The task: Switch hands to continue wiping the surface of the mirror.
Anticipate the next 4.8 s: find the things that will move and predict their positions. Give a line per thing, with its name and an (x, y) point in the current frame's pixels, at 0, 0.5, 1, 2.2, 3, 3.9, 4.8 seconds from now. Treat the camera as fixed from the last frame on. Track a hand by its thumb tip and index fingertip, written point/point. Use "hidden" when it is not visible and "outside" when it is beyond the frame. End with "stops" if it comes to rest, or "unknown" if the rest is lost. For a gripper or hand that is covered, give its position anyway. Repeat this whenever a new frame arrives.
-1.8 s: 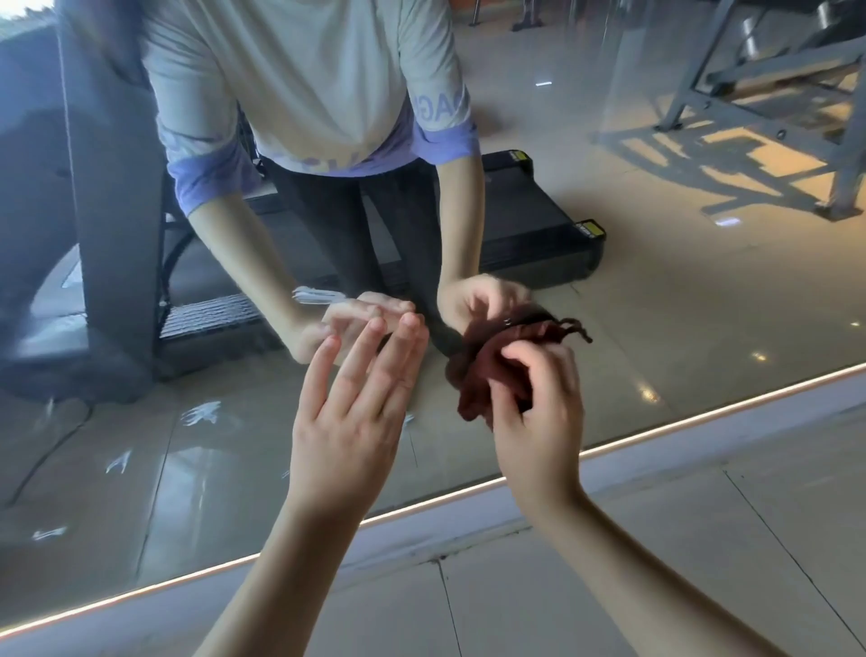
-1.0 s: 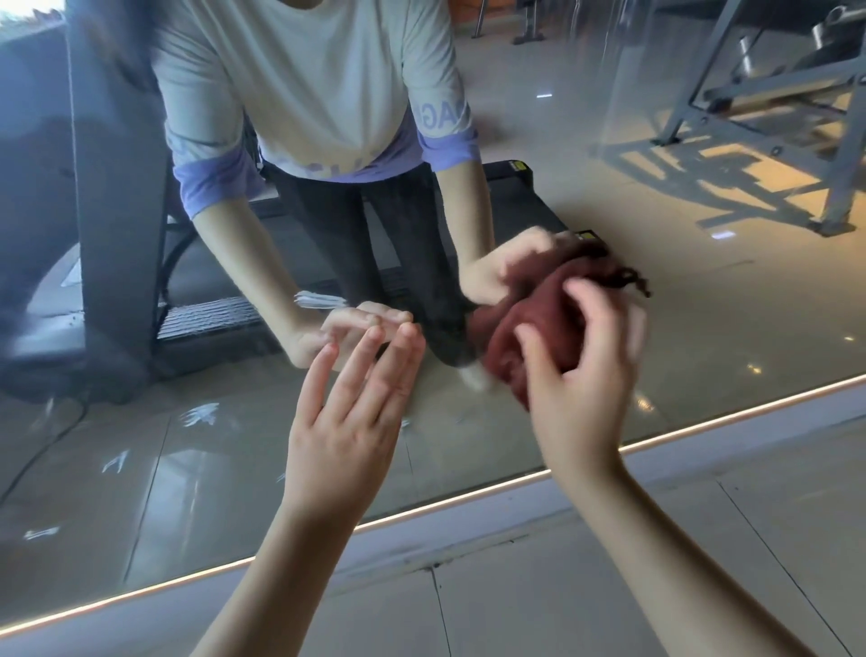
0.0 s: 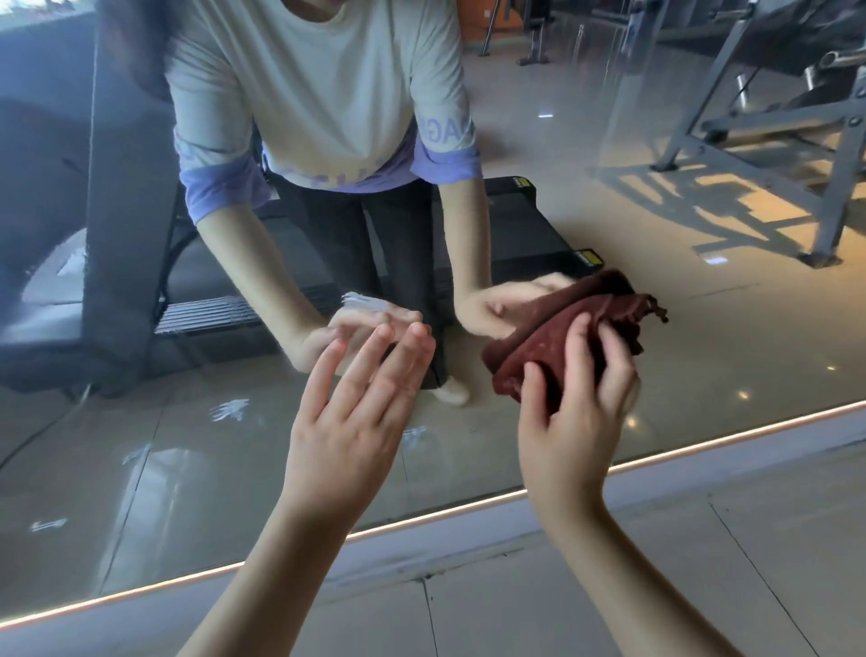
dark red cloth: (566, 345) (549, 356) (494, 376) (437, 452) (411, 453) (387, 374) (356, 351)
left hand: (390, 378)/(415, 331) (388, 375)/(412, 330) (385, 384)/(408, 339) (327, 403)/(360, 367) (321, 406)/(357, 368) (274, 391)/(283, 336) (243, 362)/(236, 299)
right hand: (536, 362)/(575, 319) (546, 355)/(556, 326) (499, 368)/(515, 351) (439, 445)/(454, 442) (418, 444)/(440, 426) (401, 370)/(417, 345) (347, 332)/(365, 329)

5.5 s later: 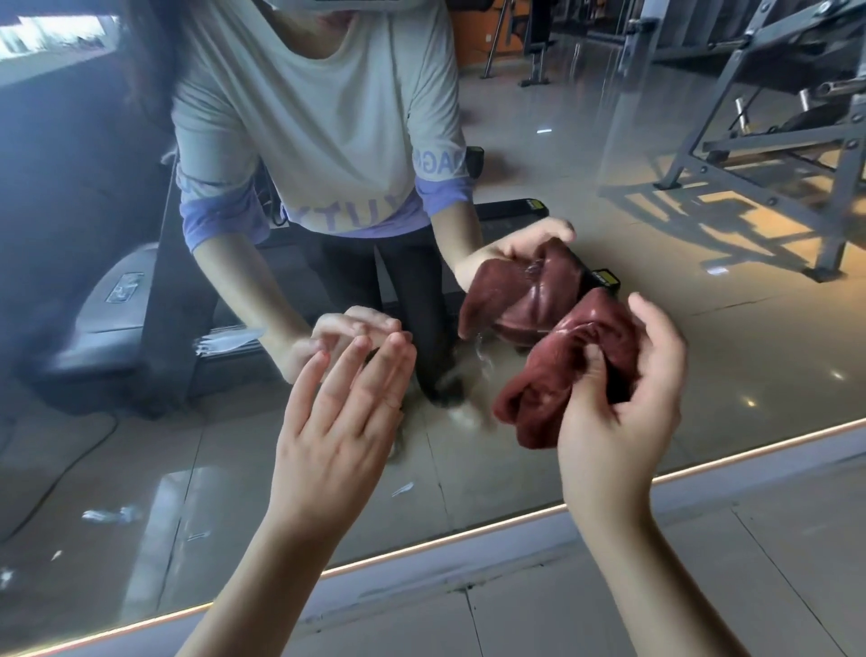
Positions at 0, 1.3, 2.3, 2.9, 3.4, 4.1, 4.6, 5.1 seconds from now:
dark red cloth: (568, 366) (511, 336) (481, 363) (513, 375) (442, 408) (326, 394) (270, 370) (274, 359)
left hand: (380, 389)/(394, 339) (361, 376)/(384, 320) (361, 369)/(384, 312) (354, 372)/(382, 325) (335, 412)/(373, 370) (193, 383)/(191, 332) (115, 314)/(74, 224) (116, 316)/(64, 220)
right hand: (595, 349)/(626, 302) (493, 340)/(537, 292) (458, 378)/(487, 326) (495, 357)/(561, 328) (424, 405)/(492, 369) (323, 391)/(347, 345) (280, 353)/(309, 307) (263, 342)/(335, 309)

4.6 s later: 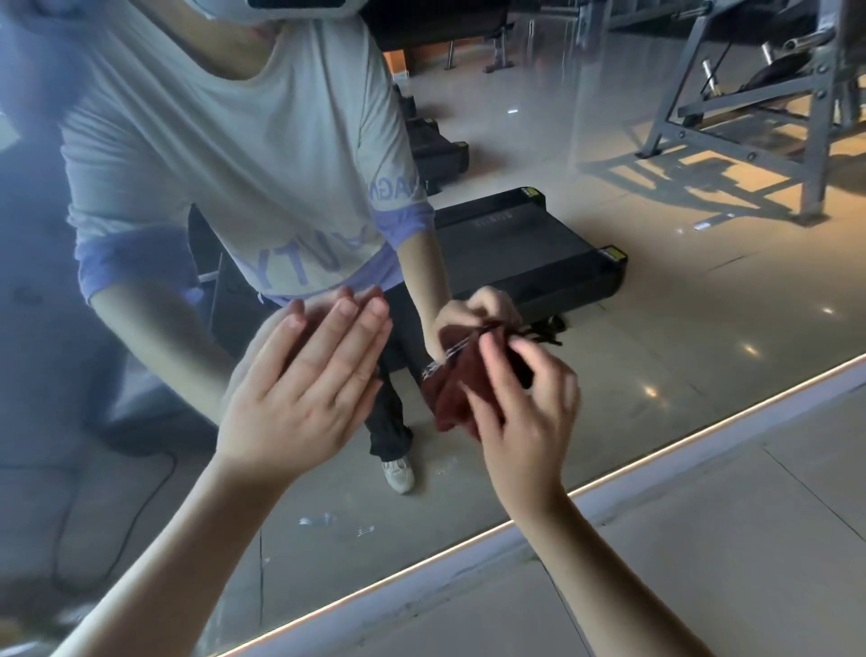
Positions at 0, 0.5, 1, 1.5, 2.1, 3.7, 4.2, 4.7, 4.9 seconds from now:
dark red cloth: (474, 382) (478, 373) (462, 382) (495, 380) (485, 362) (479, 358) (481, 367) (469, 372) (537, 318)
left hand: (364, 358)/(367, 300) (367, 360)/(376, 299) (324, 356)/(360, 289) (337, 365)/(363, 299) (343, 363)/(372, 300) (332, 321)/(335, 238) (328, 313)/(336, 233) (334, 320)/(335, 232) (337, 325)/(342, 242)
right hand: (479, 369)/(494, 331) (472, 362)/(514, 329) (465, 367)/(485, 350) (529, 358)/(533, 346) (463, 352)/(505, 342) (471, 342)/(504, 321) (471, 338)/(516, 327) (463, 359)/(500, 340) (522, 308)/(560, 292)

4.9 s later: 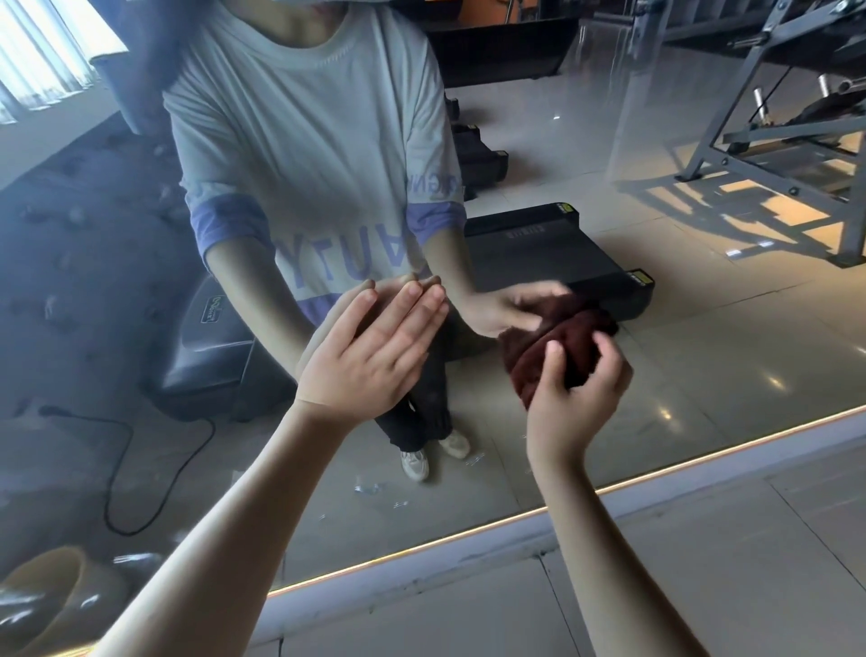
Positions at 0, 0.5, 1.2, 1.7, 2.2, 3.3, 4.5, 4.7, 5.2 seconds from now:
dark red cloth: (566, 352) (553, 378) (552, 422) (535, 435) (533, 458) (543, 463) (495, 496) (512, 497) (460, 491)
left hand: (420, 346)/(438, 294) (417, 343)/(445, 300) (463, 410)/(488, 384) (468, 437)/(491, 418) (474, 439)/(495, 421) (477, 449)/(500, 431) (478, 451)/(497, 427) (477, 450)/(497, 430) (428, 454)/(453, 429)
right hand: (555, 344)/(586, 333) (538, 370)/(567, 355) (553, 410)/(580, 403) (539, 430)/(556, 424) (536, 443)/(554, 436) (544, 454)/(560, 445) (509, 483)/(522, 478) (518, 480)/(533, 478) (459, 476)/(479, 467)

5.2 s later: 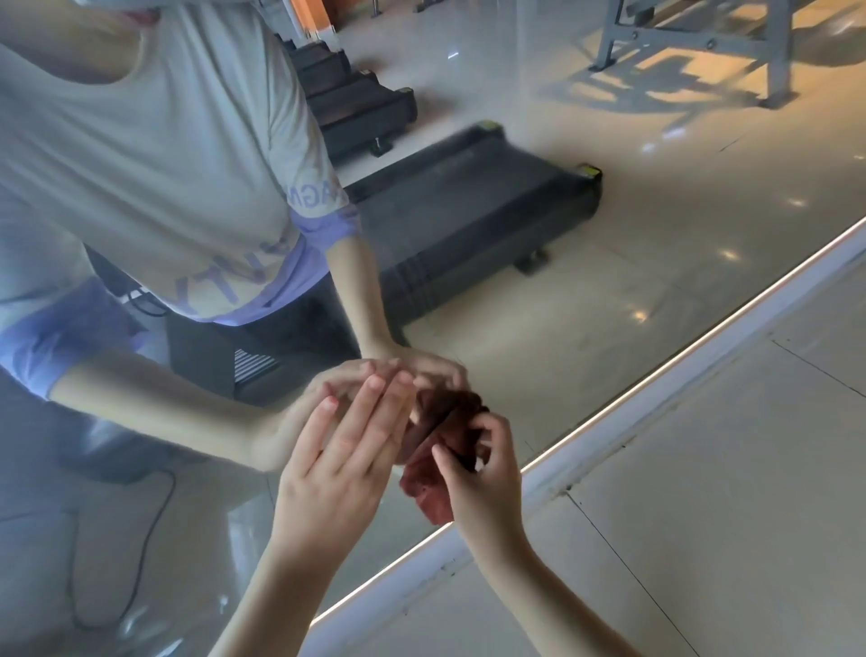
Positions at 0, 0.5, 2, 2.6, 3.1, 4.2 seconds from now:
dark red cloth: (444, 463) (464, 440) (492, 410) (412, 467) (423, 472) (314, 551)
left hand: (372, 427)/(398, 377) (353, 430)/(385, 383) (353, 437)/(384, 384) (301, 472)/(334, 415) (272, 491)/(309, 435) (197, 534)/(243, 475)
right hand: (438, 442)/(459, 421) (461, 417)/(483, 400) (493, 401)/(515, 383) (420, 439)/(442, 425) (421, 465)/(435, 442) (327, 519)/(341, 507)

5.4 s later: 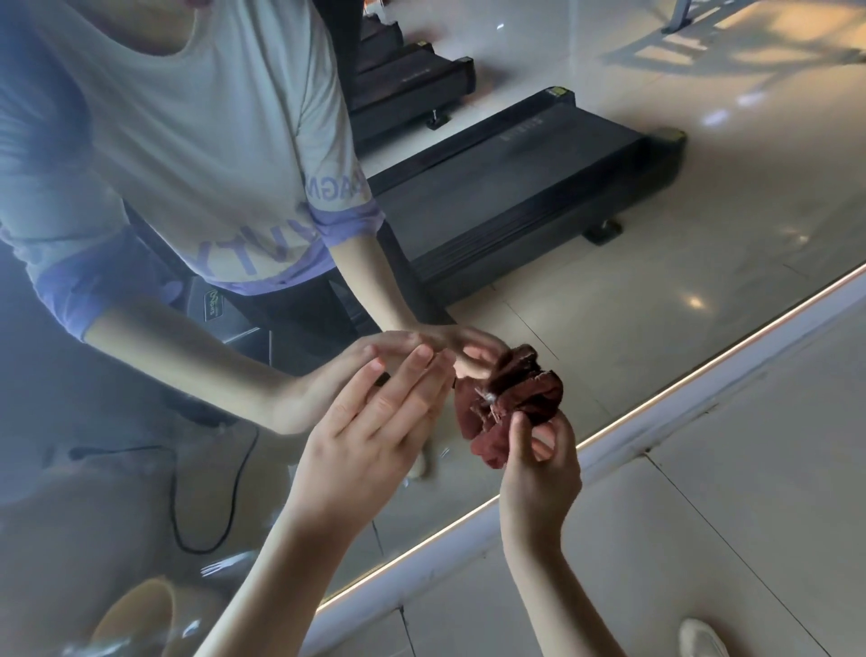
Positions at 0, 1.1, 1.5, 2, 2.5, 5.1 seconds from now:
dark red cloth: (516, 416) (508, 406) (486, 419) (492, 382) (548, 341) (475, 446)
left hand: (413, 396)/(440, 352) (405, 397)/(437, 352) (379, 397)/(412, 343) (380, 395)/(411, 346) (363, 400)/(394, 347) (339, 445)/(360, 400)
right hand: (517, 405)/(528, 404) (508, 390)/(522, 382) (500, 405)/(521, 383) (496, 374)/(533, 332) (557, 330)/(594, 298) (479, 442)/(487, 421)

